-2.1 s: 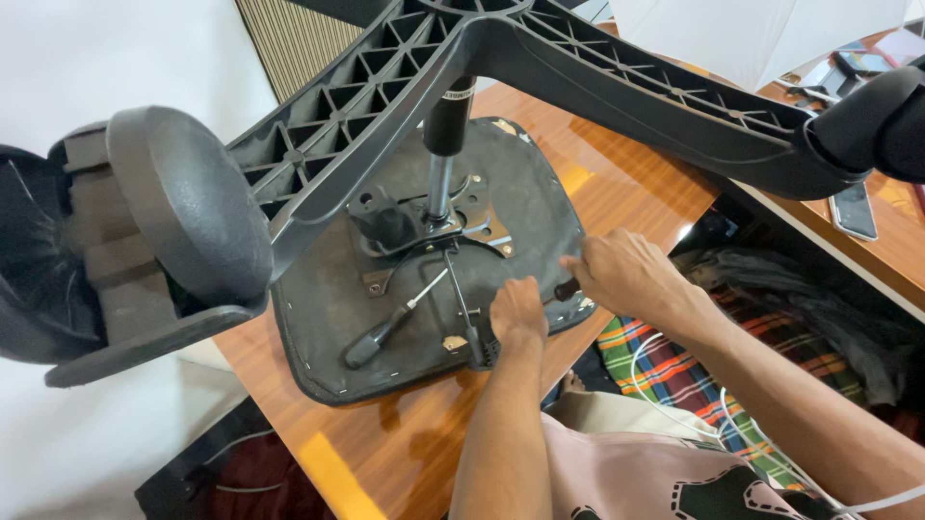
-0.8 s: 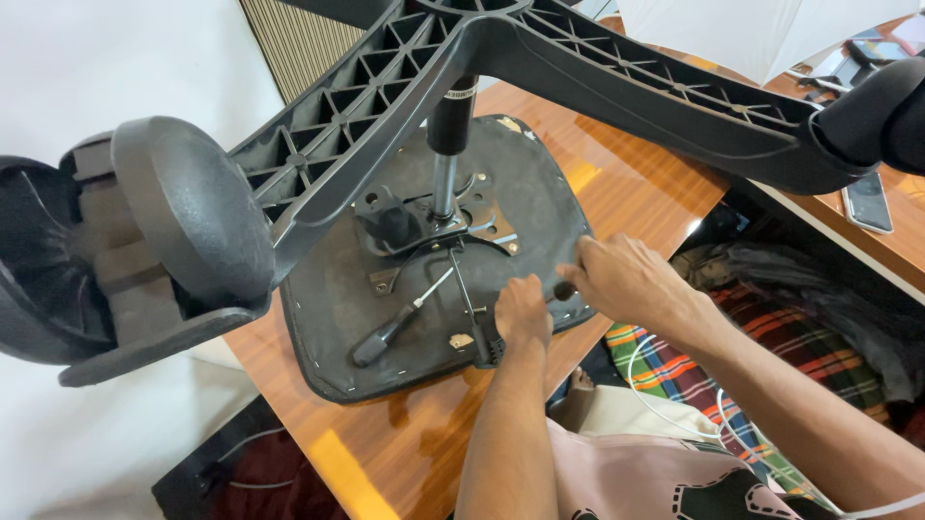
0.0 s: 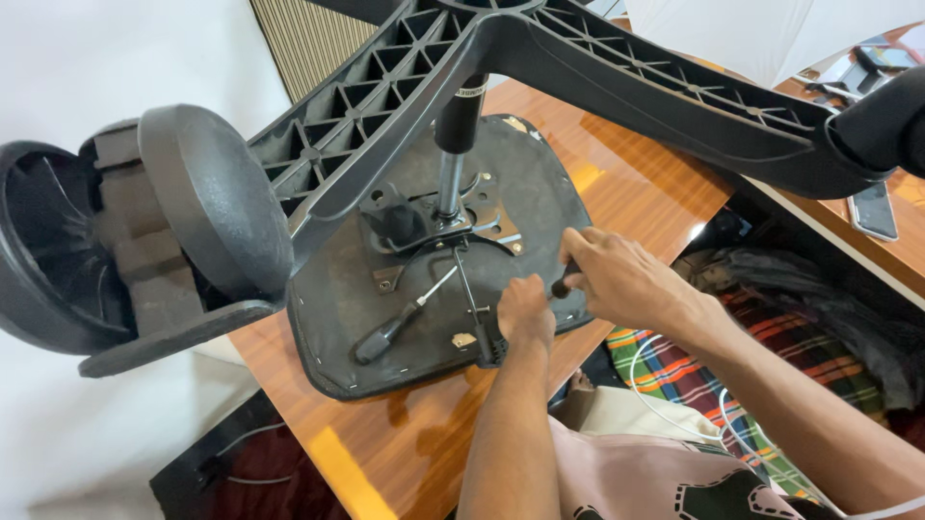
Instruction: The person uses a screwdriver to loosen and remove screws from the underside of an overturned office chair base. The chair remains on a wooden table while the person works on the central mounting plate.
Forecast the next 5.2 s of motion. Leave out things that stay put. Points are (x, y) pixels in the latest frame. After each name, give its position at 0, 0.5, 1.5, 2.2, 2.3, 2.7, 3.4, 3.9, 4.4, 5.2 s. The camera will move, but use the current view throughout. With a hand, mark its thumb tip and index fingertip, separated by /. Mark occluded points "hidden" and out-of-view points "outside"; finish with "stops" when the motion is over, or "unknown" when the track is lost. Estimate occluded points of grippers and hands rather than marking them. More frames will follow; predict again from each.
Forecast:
black-handled screwdriver: (562, 286) (564, 286) (571, 292) (573, 286) (575, 284) (579, 281) (567, 290) (580, 231) (569, 226) (536, 211)
left hand: (535, 308)/(537, 295) (548, 311)/(529, 306) (553, 331)/(542, 318) stops
right hand: (578, 280)/(574, 261) (565, 272)/(569, 265) (589, 296)/(578, 270) (590, 284)/(582, 266) (579, 269)/(595, 264) (612, 276)/(592, 262) (591, 298)/(575, 283) (594, 230)/(606, 207) (583, 222)/(591, 202) (556, 206)/(538, 196)

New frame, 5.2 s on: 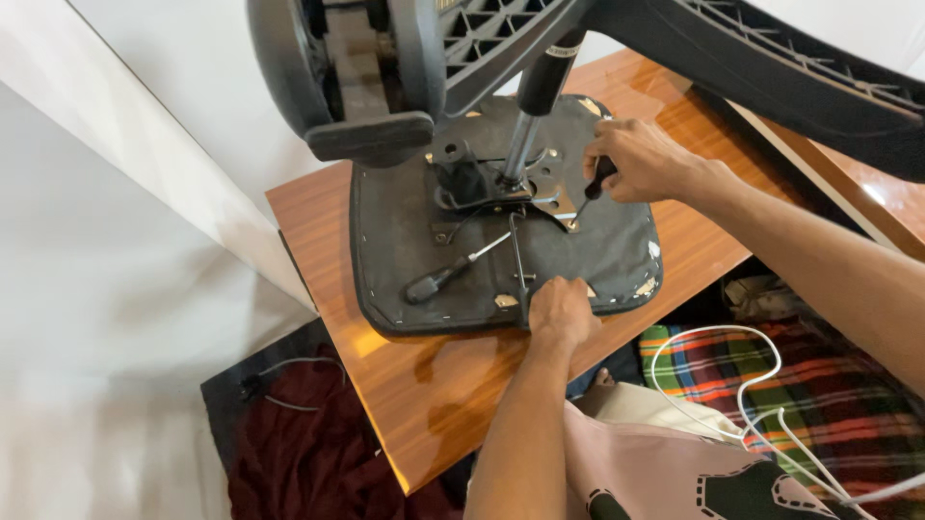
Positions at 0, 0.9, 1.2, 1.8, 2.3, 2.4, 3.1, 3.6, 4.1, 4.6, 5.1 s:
left hand: (588, 318)/(580, 304) (585, 291)/(568, 232) (580, 290)/(568, 236) (584, 290)/(574, 258) (576, 283)/(564, 232) (576, 286)/(563, 232) (594, 274)/(559, 233) (579, 283)/(557, 232) (576, 281)/(562, 229) (563, 257)/(563, 229) (561, 257)/(570, 227)
right hand: (615, 186)/(598, 174) (613, 195)/(605, 160) (602, 181)/(617, 150) (594, 172)/(618, 148) (609, 182)/(620, 148) (608, 181)/(619, 146) (597, 173)/(623, 144) (606, 178)/(628, 134) (609, 176)/(633, 148) (610, 165)/(637, 144) (615, 175)/(645, 154)

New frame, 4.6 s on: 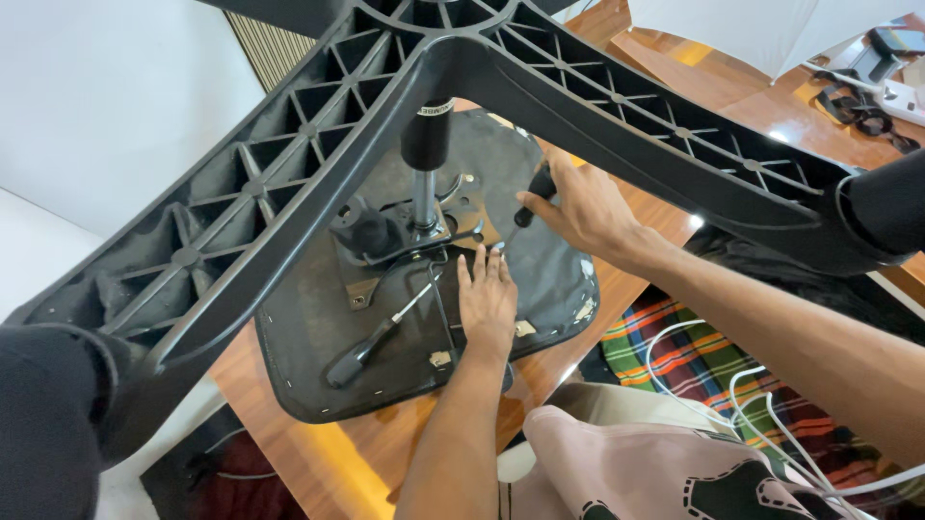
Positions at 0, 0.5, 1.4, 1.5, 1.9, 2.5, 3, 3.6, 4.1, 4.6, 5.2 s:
left hand: (502, 285)/(499, 254) (500, 284)/(507, 250) (500, 287)/(502, 248) (499, 282)/(502, 246) (499, 280)/(502, 245) (498, 274)/(500, 247) (496, 277)/(501, 245) (497, 277)/(499, 245) (506, 313)/(503, 242) (500, 273)/(503, 236) (498, 277)/(504, 240)
right hand: (523, 199)/(549, 173) (532, 207)/(561, 181) (534, 214)/(525, 177) (515, 213)/(523, 180) (510, 206)/(524, 172) (534, 222)/(542, 179) (525, 212)/(534, 168) stops

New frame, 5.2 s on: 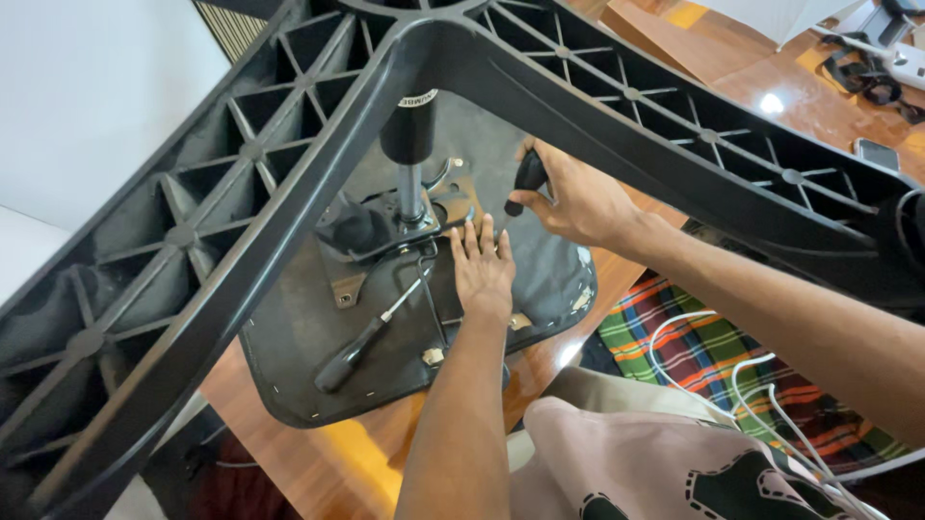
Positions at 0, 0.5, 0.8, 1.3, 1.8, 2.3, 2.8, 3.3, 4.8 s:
black-handled screwdriver: (515, 205) (519, 205) (518, 205) (515, 205) (517, 207) (518, 214) (507, 222) (501, 225) (511, 217)
right hand: (518, 201)/(526, 156) (522, 201)/(532, 157) (520, 197)/(536, 155) (507, 179)/(536, 158) (512, 193)/(519, 185) (530, 215)/(522, 198) (499, 192)/(529, 190) (520, 224)/(500, 191) (537, 192)/(524, 171)

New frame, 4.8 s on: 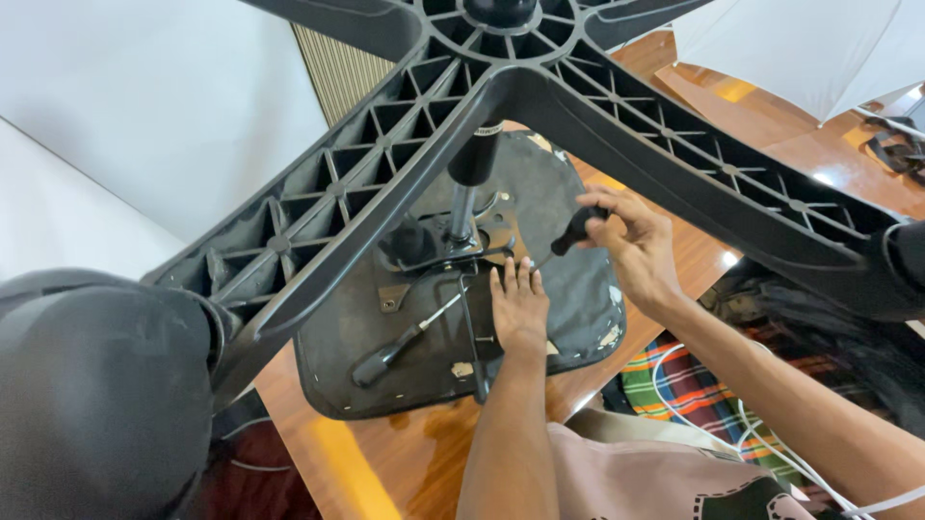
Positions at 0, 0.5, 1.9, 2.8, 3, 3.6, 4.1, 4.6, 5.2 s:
left hand: (531, 298)/(532, 268) (533, 300)/(535, 270) (536, 296)/(535, 269) (535, 298)/(533, 274) (536, 297)/(533, 274) (541, 303)/(536, 286) (540, 309)/(530, 279) (546, 333)/(528, 278) (544, 323)/(529, 274)

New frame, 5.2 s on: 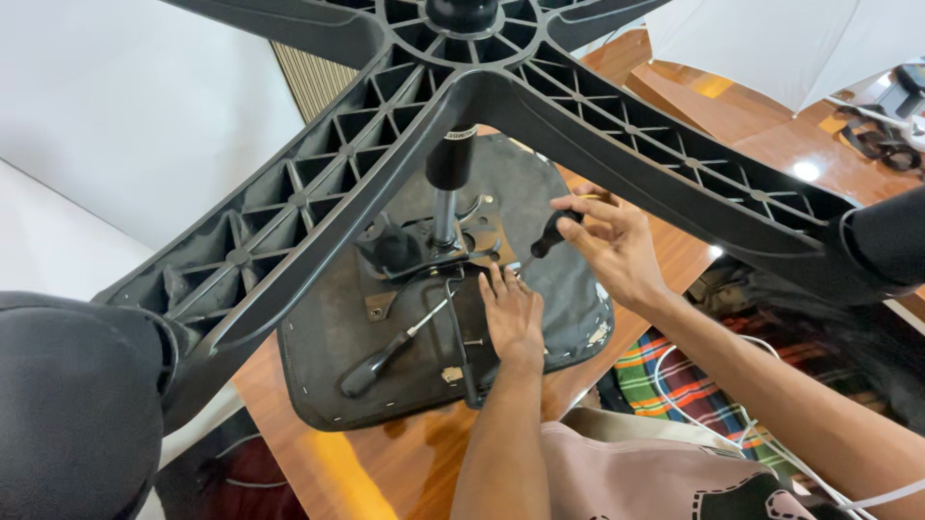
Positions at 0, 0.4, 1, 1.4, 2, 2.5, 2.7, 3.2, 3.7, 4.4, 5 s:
black star-shaped chair base with casters: (462, 27) (462, 27) (462, 27) (462, 27) (462, 27) (462, 27) (462, 27) (467, 7) (463, 18) stops
left hand: (529, 327)/(513, 279) (523, 298)/(519, 270) (523, 304)/(521, 271) (522, 305)/(520, 272) (525, 306)/(523, 283) (582, 304)/(567, 295) (660, 324)/(619, 271) (822, 220)/(776, 258) (542, 338)/(524, 278) (535, 343)/(521, 278) (517, 314)/(517, 279)
right hand: (564, 227)/(555, 207) (578, 222)/(558, 205) (569, 227)/(557, 199) (566, 228)/(553, 202) (536, 237)/(533, 210) (556, 236)/(538, 214) (555, 230)/(542, 215) (550, 239)/(545, 207) (558, 215)/(555, 192) (557, 223)/(546, 190) (553, 231)/(550, 195)

